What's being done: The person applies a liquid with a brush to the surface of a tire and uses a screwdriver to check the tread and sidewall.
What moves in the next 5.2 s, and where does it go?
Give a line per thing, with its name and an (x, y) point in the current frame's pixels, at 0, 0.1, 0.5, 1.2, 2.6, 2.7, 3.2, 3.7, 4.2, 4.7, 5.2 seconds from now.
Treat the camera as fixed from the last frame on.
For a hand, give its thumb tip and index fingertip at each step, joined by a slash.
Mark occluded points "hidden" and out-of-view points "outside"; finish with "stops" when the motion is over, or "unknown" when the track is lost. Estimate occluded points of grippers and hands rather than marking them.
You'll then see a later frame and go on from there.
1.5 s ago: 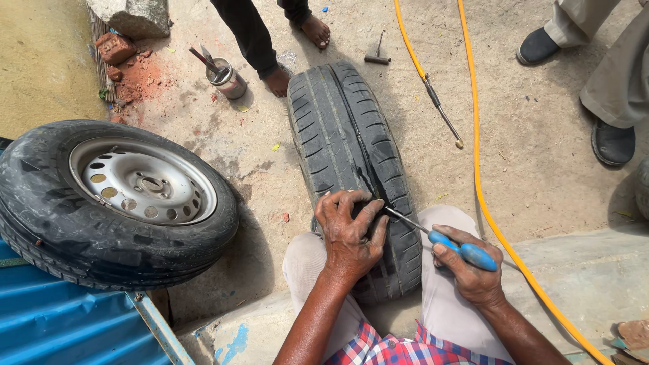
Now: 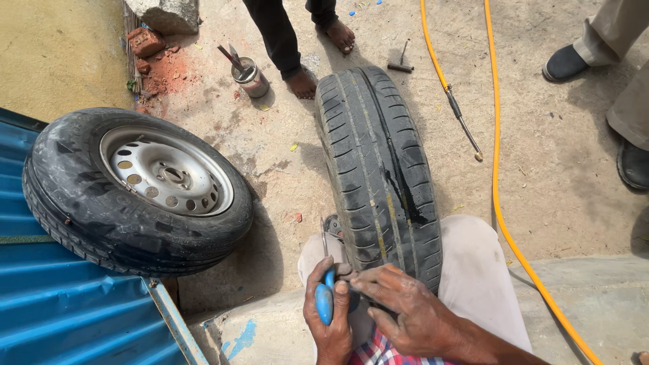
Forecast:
blue-handled screwdriver: (328, 281) (301, 264) (307, 197) (336, 195) (320, 193) (319, 193) (317, 200) (358, 240) (354, 238) (350, 235) (339, 184)
car tire with dark gray rim: (378, 182) (378, 182) (351, 197) (339, 178) (338, 174) (338, 175) (334, 186) (355, 216) (361, 206) (355, 205) (358, 161)
paintbrush: (236, 63) (236, 63) (236, 63) (236, 63) (236, 63) (236, 63) (236, 63) (236, 63) (340, 175) (329, 149) (316, 93)
left hand: (346, 279)/(331, 256) (333, 262)/(313, 245) (366, 209)/(317, 187) (363, 210)/(340, 196) (370, 215)/(328, 195) (369, 217)/(327, 195) (366, 228)/(327, 202) (380, 267)/(361, 226) (381, 250)/(369, 214) (363, 254)/(351, 209) (385, 205)/(351, 183)
right hand: (375, 306)/(358, 272) (387, 257)/(378, 231) (357, 136)/(354, 123) (168, 71)/(205, 77) (244, 90)/(255, 71) (251, 92)/(261, 73) (273, 160)/(270, 138) (284, 204)/(276, 201) (301, 199)/(287, 195) (278, 177)/(279, 167) (249, 106)/(256, 104)

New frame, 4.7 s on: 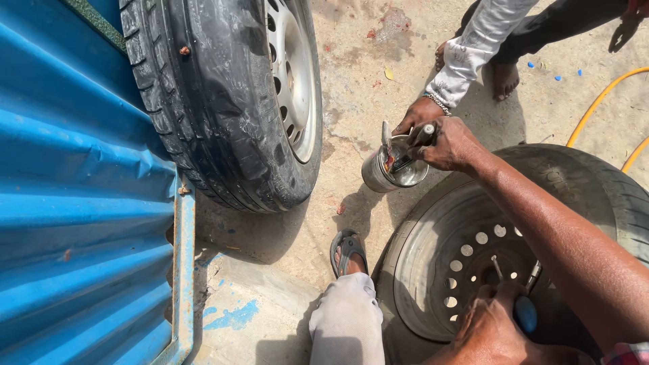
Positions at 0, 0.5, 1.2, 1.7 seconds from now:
blue-handled screwdriver: (514, 296) (531, 231) (543, 228) (515, 224)
car tire with dark gray rim: (512, 259) (566, 222) (595, 245) (579, 257)
paintbrush: (411, 145) (480, 82) (598, 87) outside
left hand: (581, 355)/(504, 259) (615, 310)/(530, 235) (605, 275)/(532, 210) (569, 267)/(507, 211)
right hand: (413, 152)/(416, 142) (506, 64)/(504, 66) outside outside

